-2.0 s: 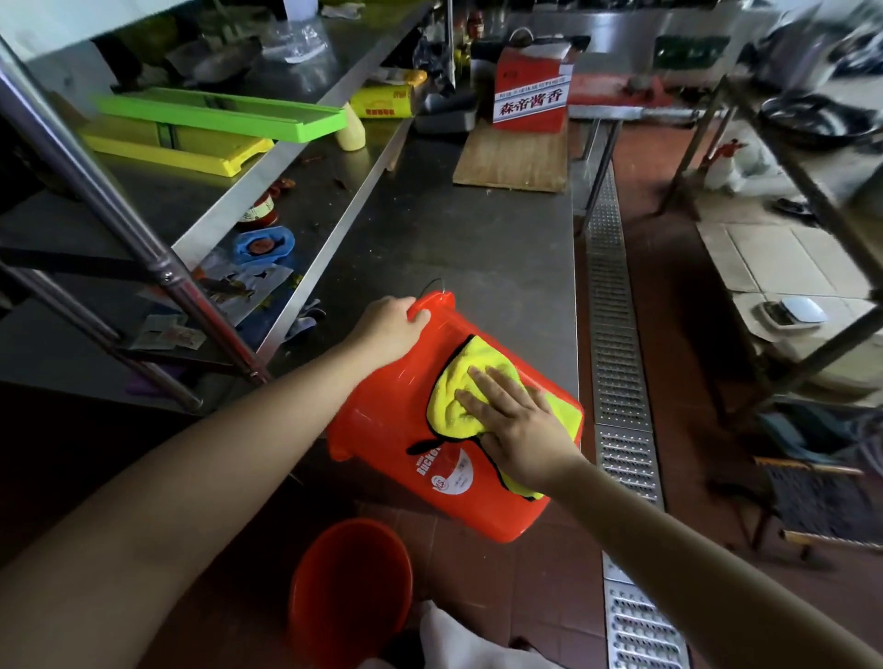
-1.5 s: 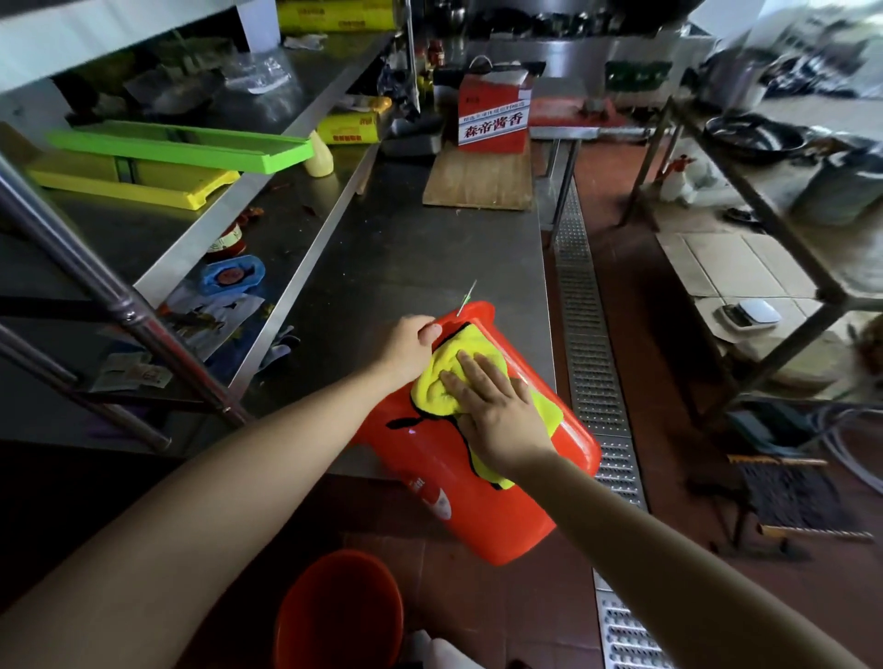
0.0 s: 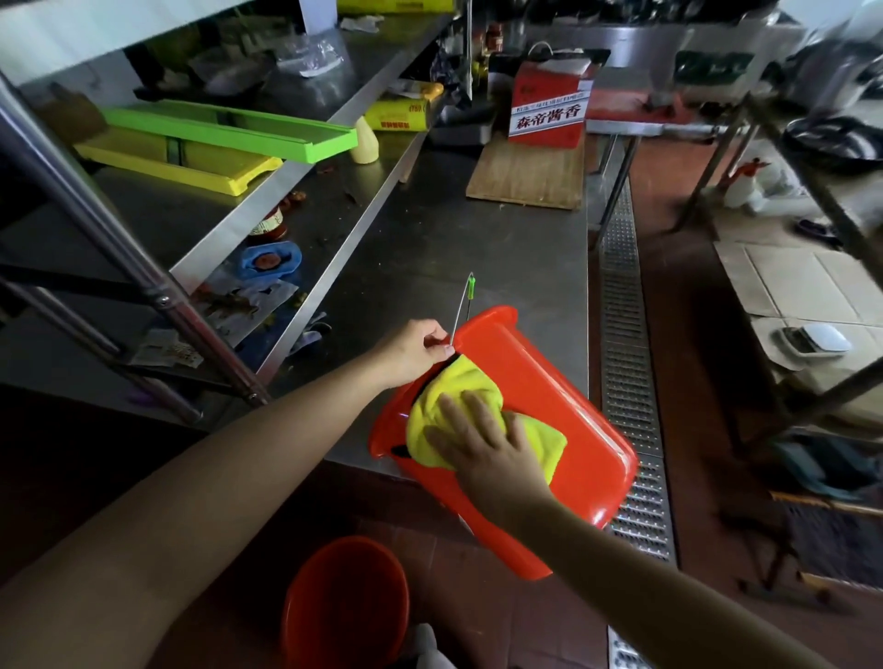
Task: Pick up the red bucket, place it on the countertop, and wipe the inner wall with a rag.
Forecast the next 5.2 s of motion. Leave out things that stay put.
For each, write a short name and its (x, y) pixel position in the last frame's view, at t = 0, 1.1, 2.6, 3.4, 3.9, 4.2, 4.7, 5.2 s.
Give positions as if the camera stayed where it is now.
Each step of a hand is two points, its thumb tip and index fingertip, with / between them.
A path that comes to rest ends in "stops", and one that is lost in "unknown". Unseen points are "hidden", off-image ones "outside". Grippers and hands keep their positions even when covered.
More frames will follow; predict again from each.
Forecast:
red plastic bucket with wire handle: (504, 439) (496, 442) (502, 441) (495, 445) (493, 450) stops
yellow rag with black trim: (476, 421) (571, 411) (469, 410) (499, 423) (559, 463) (560, 459) (508, 409) (579, 464)
left hand: (453, 345)/(445, 347) (455, 350)/(446, 351) (444, 354)/(438, 355) (437, 366)/(428, 365) (436, 368)/(432, 367) (430, 378)/(426, 376) (418, 383)/(413, 376) (459, 361)/(462, 335)
right hand: (464, 466)/(437, 428) (556, 410)/(556, 373) (448, 440)/(427, 404) (477, 449)/(464, 412) (554, 497)/(532, 457) (547, 484)/(528, 445) (490, 436)/(474, 397) (562, 488)/(549, 447)

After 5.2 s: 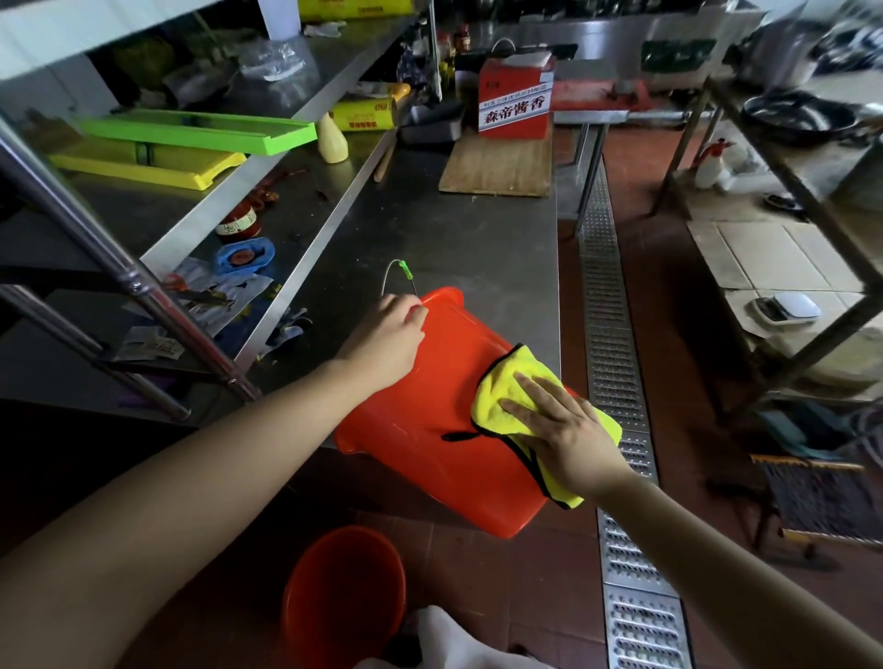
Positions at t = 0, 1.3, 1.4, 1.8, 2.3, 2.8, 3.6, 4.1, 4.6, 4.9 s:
red plastic bucket with wire handle: (453, 411) (443, 412) (442, 415) (449, 417) (467, 378) (499, 406) (475, 402) (481, 405) (483, 404) (471, 406)
yellow rag with black trim: (535, 415) (525, 420) (524, 422) (463, 374) (441, 349) (472, 375) (510, 337) (522, 347) (469, 381) (542, 381)
left hand: (418, 328)/(420, 305) (427, 298)/(418, 303) (434, 289)/(419, 299) (425, 298)/(428, 297) (415, 294)/(417, 296) (462, 303)/(466, 292) (444, 306)/(450, 294) (441, 310)/(444, 297) (441, 313)/(446, 300) (442, 317)/(436, 307)
right hand: (521, 440)/(506, 402) (510, 443)/(497, 408) (508, 446)/(494, 412) (443, 388)/(432, 355) (426, 375)/(410, 342) (453, 393)/(438, 366) (488, 336)/(486, 309) (512, 336)/(511, 313) (457, 412)/(439, 381) (521, 370)/(523, 344)

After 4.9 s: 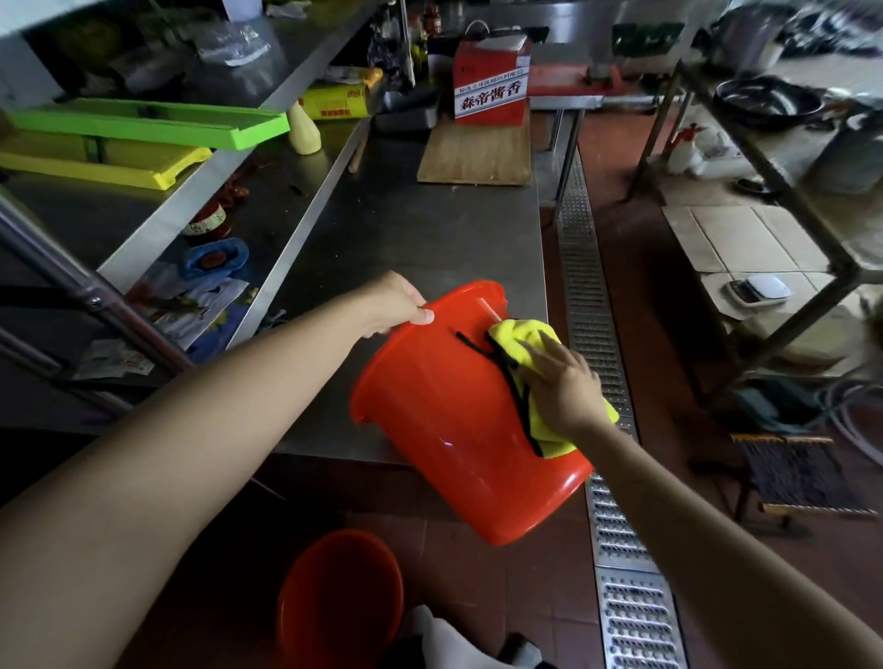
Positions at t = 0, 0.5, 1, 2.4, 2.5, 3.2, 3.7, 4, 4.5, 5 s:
red plastic bucket with wire handle: (469, 411) (463, 413) (470, 412) (468, 413) (467, 411) (467, 416) (462, 428) (459, 427) (448, 435) (450, 440)
yellow rag with black trim: (541, 382) (530, 407) (510, 455) (494, 427) (515, 439) (490, 395) (473, 396) (465, 387) (532, 456) (449, 380)
left hand: (435, 320)/(427, 308) (427, 322)/(420, 319) (421, 323)/(415, 321) (414, 330)/(407, 330) (416, 329)/(410, 329) (407, 334)/(400, 334) (387, 359)/(381, 358) (378, 364)/(371, 362) (420, 322)/(418, 315) (399, 335)/(398, 332)
right hand: (519, 371)/(519, 344) (515, 415)/(508, 382) (491, 491)/(472, 456) (473, 459)/(462, 424) (498, 469)/(488, 432) (470, 418)/(460, 386) (456, 410)/(443, 378) (446, 408)/(435, 373) (517, 478)/(504, 442) (426, 392)/(418, 362)

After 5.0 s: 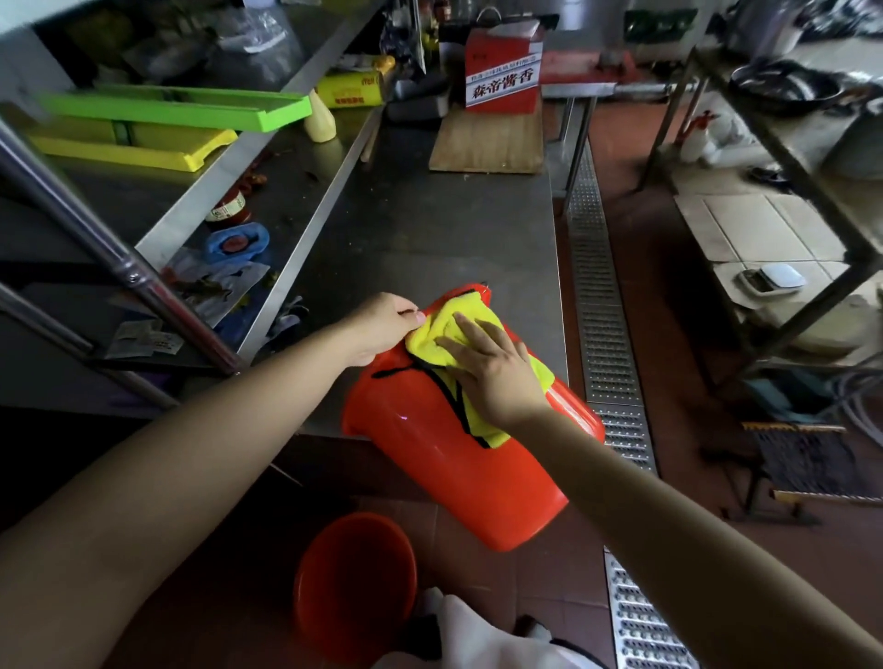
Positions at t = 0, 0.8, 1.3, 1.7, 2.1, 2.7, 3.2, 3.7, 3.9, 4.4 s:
red plastic bucket with wire handle: (472, 417) (475, 419) (495, 386) (481, 396) (488, 399) (484, 403) (478, 407) (482, 403) (476, 403) (473, 404)
yellow rag with black trim: (472, 357) (510, 399) (477, 346) (521, 348) (461, 377) (531, 338) (528, 362) (507, 399) (582, 400) (541, 432)
left hand: (422, 314)/(420, 312) (475, 288)/(463, 306) (460, 277)/(463, 282) (462, 295)/(458, 283) (458, 299)/(449, 285) (451, 303)/(445, 290) stops
right hand: (450, 368)/(441, 340) (488, 408)/(480, 378) (452, 361)/(447, 332) (504, 353)/(500, 322) (447, 420)/(424, 387) (527, 331)/(531, 313) (520, 367)/(518, 336) (497, 429)/(477, 398) (572, 387)/(574, 366) (530, 461)/(513, 423)

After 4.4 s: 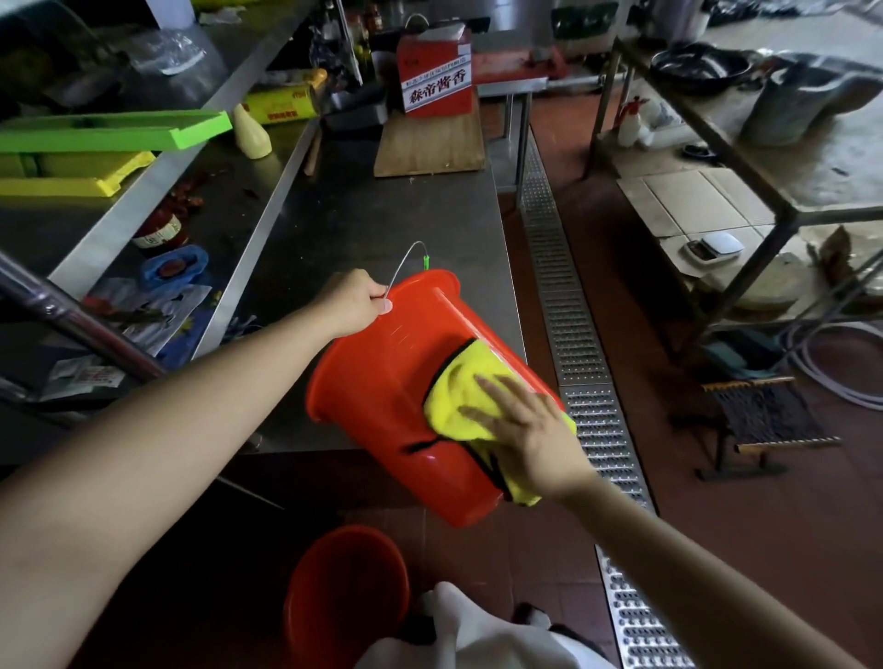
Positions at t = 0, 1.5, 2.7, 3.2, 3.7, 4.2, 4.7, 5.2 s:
red plastic bucket with wire handle: (425, 396) (422, 401) (422, 411) (422, 411) (418, 416) (409, 419) (399, 425) (405, 412)
yellow rag with black trim: (490, 412) (469, 391) (421, 356) (477, 425) (426, 350) (494, 434) (496, 435) (514, 423)
left hand: (391, 302)/(385, 290) (383, 310)/(380, 295) (348, 323)/(348, 336) (350, 325)/(349, 330) (339, 332)/(336, 340) (339, 335)/(332, 348) (467, 503)/(425, 444) (513, 510)/(445, 433)
right hand: (483, 442)/(462, 407) (452, 412)/(438, 376) (397, 362)/(391, 335) (472, 455)/(451, 420) (398, 346)/(396, 322) (474, 453)/(464, 419) (477, 450)/(465, 413) (518, 430)/(503, 398)

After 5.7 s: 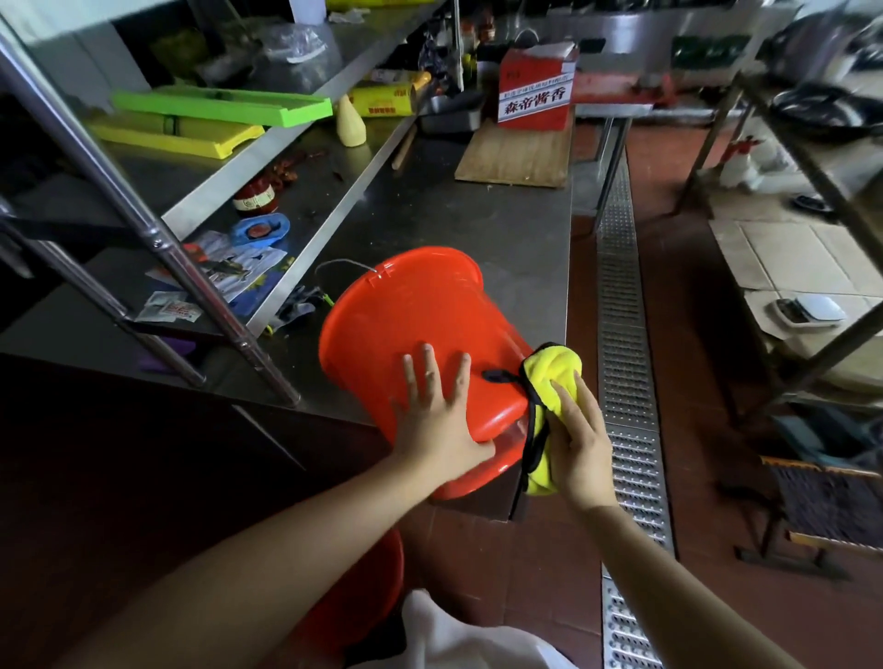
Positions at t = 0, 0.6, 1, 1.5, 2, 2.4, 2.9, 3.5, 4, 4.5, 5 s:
red plastic bucket with wire handle: (428, 370) (428, 336) (412, 349) (408, 332) (407, 325) (420, 326) (426, 326) (421, 326) (423, 327) stops
yellow rag with black trim: (550, 410) (481, 306) (456, 306) (402, 290) (399, 287) (434, 290) (439, 295) (415, 316) (426, 329) (442, 339) (431, 332)
left hand: (494, 445)/(462, 354) (401, 283)/(378, 297) (380, 335)/(350, 292) (387, 370)/(357, 303) (393, 367)/(363, 308) (405, 366)/(378, 316) (408, 365)/(381, 313) (407, 357)/(377, 301) (395, 348)/(373, 307) (402, 361)/(374, 313) (403, 350)/(381, 313)
right hand: (559, 430)/(556, 384) (469, 310)/(453, 282) (437, 308)/(427, 289) (370, 290)/(379, 277) (383, 288)/(378, 273) (420, 289)/(414, 276) (425, 295)/(421, 284) (400, 323)/(390, 297) (409, 343)/(399, 313) (433, 353)/(417, 322) (412, 338)/(402, 307)

